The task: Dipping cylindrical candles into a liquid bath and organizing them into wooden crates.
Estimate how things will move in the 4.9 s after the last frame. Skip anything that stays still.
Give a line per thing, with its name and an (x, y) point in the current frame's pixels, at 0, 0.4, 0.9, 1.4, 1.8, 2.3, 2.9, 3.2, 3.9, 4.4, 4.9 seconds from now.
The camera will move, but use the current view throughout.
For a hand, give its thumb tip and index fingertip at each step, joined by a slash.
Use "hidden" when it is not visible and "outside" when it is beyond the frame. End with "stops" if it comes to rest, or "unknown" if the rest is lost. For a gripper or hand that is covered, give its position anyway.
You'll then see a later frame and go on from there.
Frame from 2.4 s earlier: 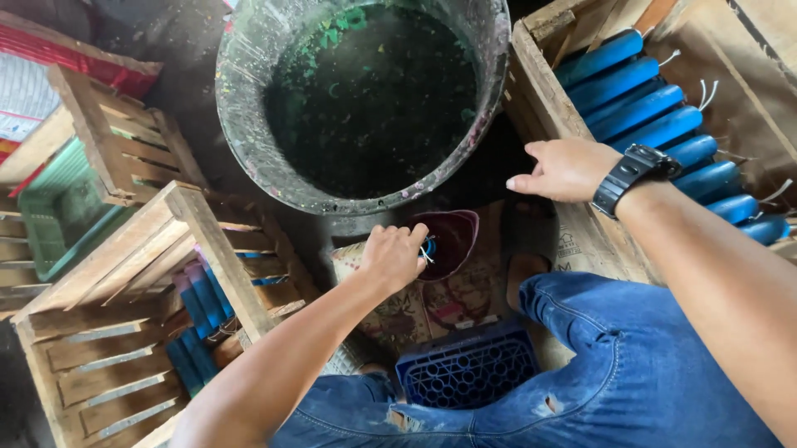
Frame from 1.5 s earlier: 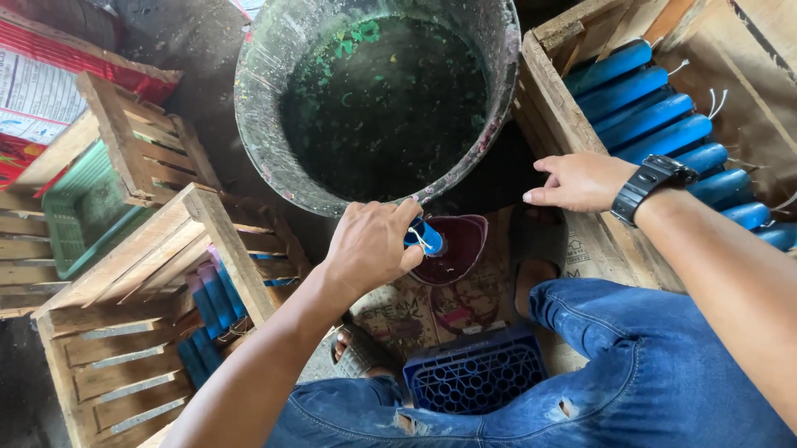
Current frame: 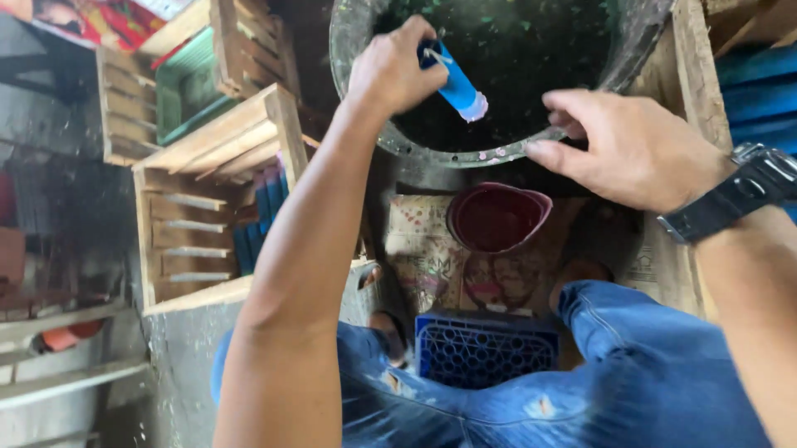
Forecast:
blue cylindrical candle mold with wick: (453, 82) (452, 89) (455, 85) (415, 55) (465, 141) (495, 202) (490, 188) (477, 182) (470, 97) (454, 90) (450, 82)
left hand: (436, 69)/(430, 38) (439, 74)/(433, 52) (444, 76)/(438, 62) (373, 43)/(366, 45) (441, 132)/(445, 99) (484, 209)/(491, 186) (473, 191)/(481, 164) (455, 176)/(458, 151) (438, 88)/(443, 60) (447, 86)/(441, 68) (436, 74)/(428, 53)
right hand: (538, 150)/(550, 100) (615, 161)/(635, 98) (639, 163)/(664, 111) (638, 191)/(664, 140) (581, 212)/(604, 115) (573, 230)/(576, 185) (598, 220)/(602, 174) (604, 216)/(611, 174) (596, 225)/(600, 172) (601, 216)/(608, 169) (605, 213)/(612, 165)

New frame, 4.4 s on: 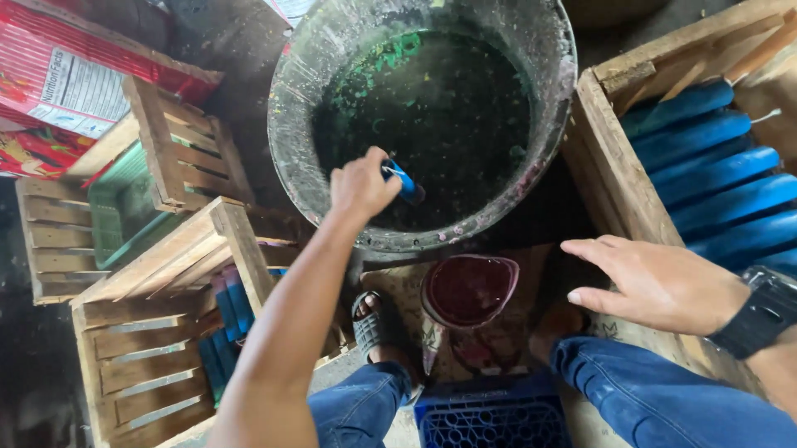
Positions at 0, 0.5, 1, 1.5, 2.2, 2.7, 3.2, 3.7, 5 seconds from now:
blue cylindrical candle mold with wick: (401, 180) (395, 178) (367, 180) (379, 195) (465, 285) (466, 283) (459, 286) (466, 296) (398, 185)
left hand: (393, 179)/(384, 161) (380, 175)/(369, 154) (349, 178)/(340, 147) (357, 204)/(353, 160) (459, 293)/(460, 264) (458, 292)/(462, 263) (448, 296)/(447, 268) (453, 307)/(457, 274) (400, 186)/(382, 170)
right hand: (571, 295)/(563, 240) (575, 293)/(566, 237) (579, 293)/(575, 239) (579, 293)/(575, 242) (586, 287)/(582, 237) (582, 290)/(577, 239) (582, 293)/(579, 242) (577, 291)/(574, 240) (570, 300)/(560, 250)

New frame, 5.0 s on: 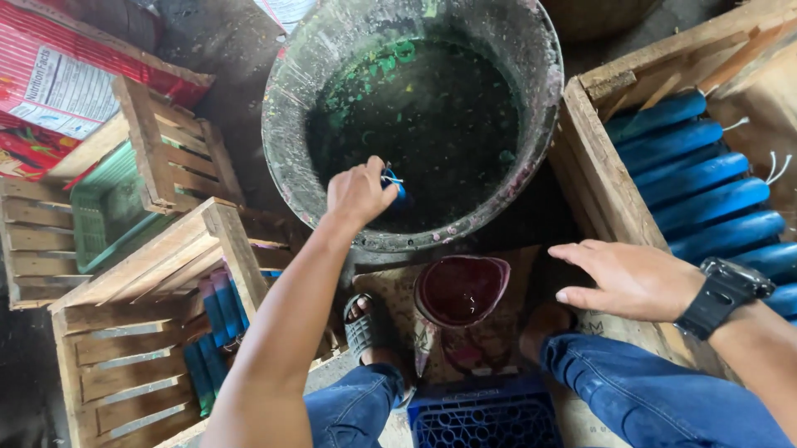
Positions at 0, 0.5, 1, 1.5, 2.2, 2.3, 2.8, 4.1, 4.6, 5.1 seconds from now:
blue cylindrical candle mold with wick: (394, 185) (396, 181) (385, 172) (460, 274) (468, 291) (466, 286) (476, 282) (404, 185) (407, 172) (435, 215)
left hand: (396, 186)/(378, 171) (388, 171)/(371, 155) (377, 167)/(361, 140) (463, 284)/(452, 242) (459, 296)/(464, 273) (459, 295)/(463, 270) (466, 293)/(466, 262) (401, 187)/(391, 172) (397, 166)/(383, 143) (434, 236)/(426, 193)
right hand: (562, 295)/(551, 248) (564, 293)/(555, 245) (568, 292)/(560, 245) (567, 292)/(560, 246) (567, 286)/(566, 245) (565, 287)/(565, 245) (569, 281)/(567, 242) (566, 290)/(556, 243) (563, 287)/(558, 240) (485, 228)/(469, 235)

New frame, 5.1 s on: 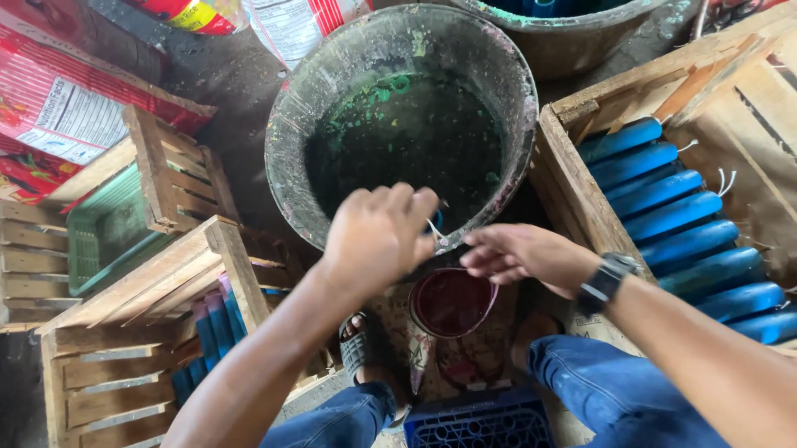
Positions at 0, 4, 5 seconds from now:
blue cylindrical candle mold with wick: (435, 219) (247, 310) (247, 310)
left hand: (434, 239)/(426, 200) (176, 249)/(167, 248) (263, 253)/(275, 240)
right hand: (479, 231)/(464, 242) (727, 116)/(736, 80) (681, 276)/(663, 264)

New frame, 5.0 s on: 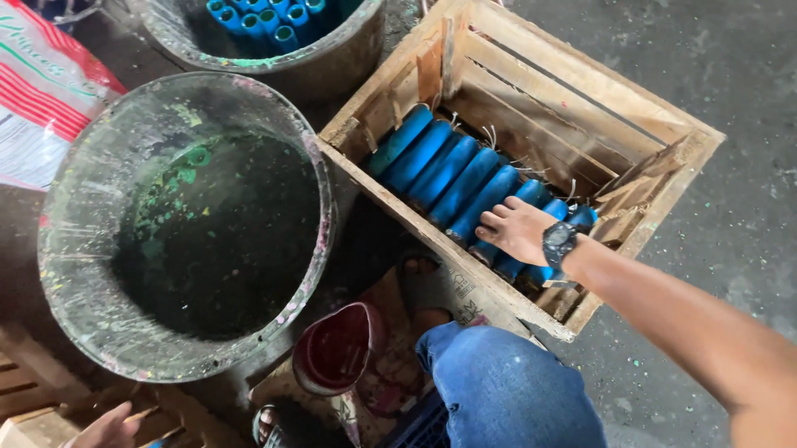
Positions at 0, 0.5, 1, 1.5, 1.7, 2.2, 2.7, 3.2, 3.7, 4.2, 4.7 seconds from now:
blue cylindrical candle mold with wick: (511, 218) (539, 166) (382, 208) (318, 294) (314, 303) (294, 384) (322, 357) (291, 369) (248, 396) (234, 409) (234, 418)
left hand: (104, 429)/(117, 402) outside/(156, 404) outside/(252, 371) outside/(205, 430) outside/(238, 418) (305, 392)/(273, 368) (327, 373)/(306, 352) (286, 386)/(275, 353) (247, 420)/(223, 382) (233, 433)/(210, 395) (233, 441)/(207, 398)
right hand: (498, 235)/(481, 231) (534, 182)/(540, 146) (390, 157)/(389, 155) (312, 250)/(323, 270) (318, 265)/(331, 288) (366, 287)/(373, 241) (376, 273)/(382, 231) (367, 242)/(370, 209) (383, 269)/(384, 228) (373, 267)/(380, 226) (375, 167)/(292, 215)

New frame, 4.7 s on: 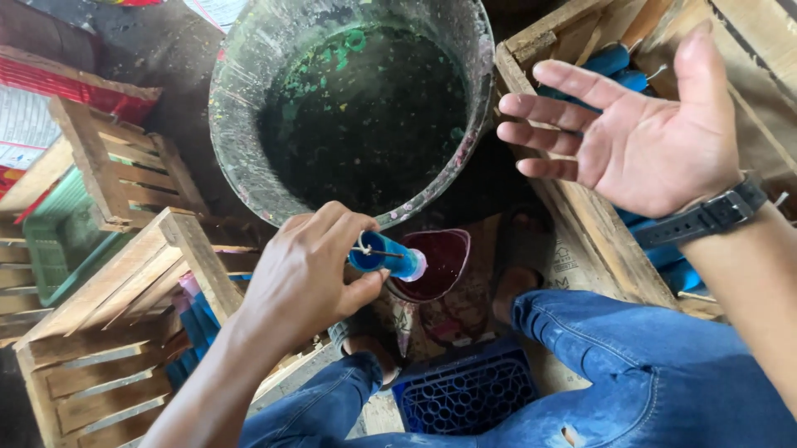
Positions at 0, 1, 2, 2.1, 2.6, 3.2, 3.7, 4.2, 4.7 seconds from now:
blue cylindrical candle mold with wick: (387, 256) (380, 235) (352, 159) (347, 160) (334, 153) (356, 202) (428, 250) (427, 247) (420, 247)
left hand: (381, 275)/(372, 229) (379, 249)/(361, 213) (353, 154)/(331, 143) (350, 160)/(330, 150) (318, 147)/(304, 126) (342, 207)/(332, 174) (431, 262)/(418, 240) (422, 257)/(411, 230) (415, 259)/(407, 230)
right hand: (699, 33)/(538, 75) (602, 84)/(527, 104) (537, 197)/(552, 159) (536, 196)/(551, 159) (538, 197)/(550, 160) (541, 198)/(548, 164) (536, 198)/(544, 166) stops

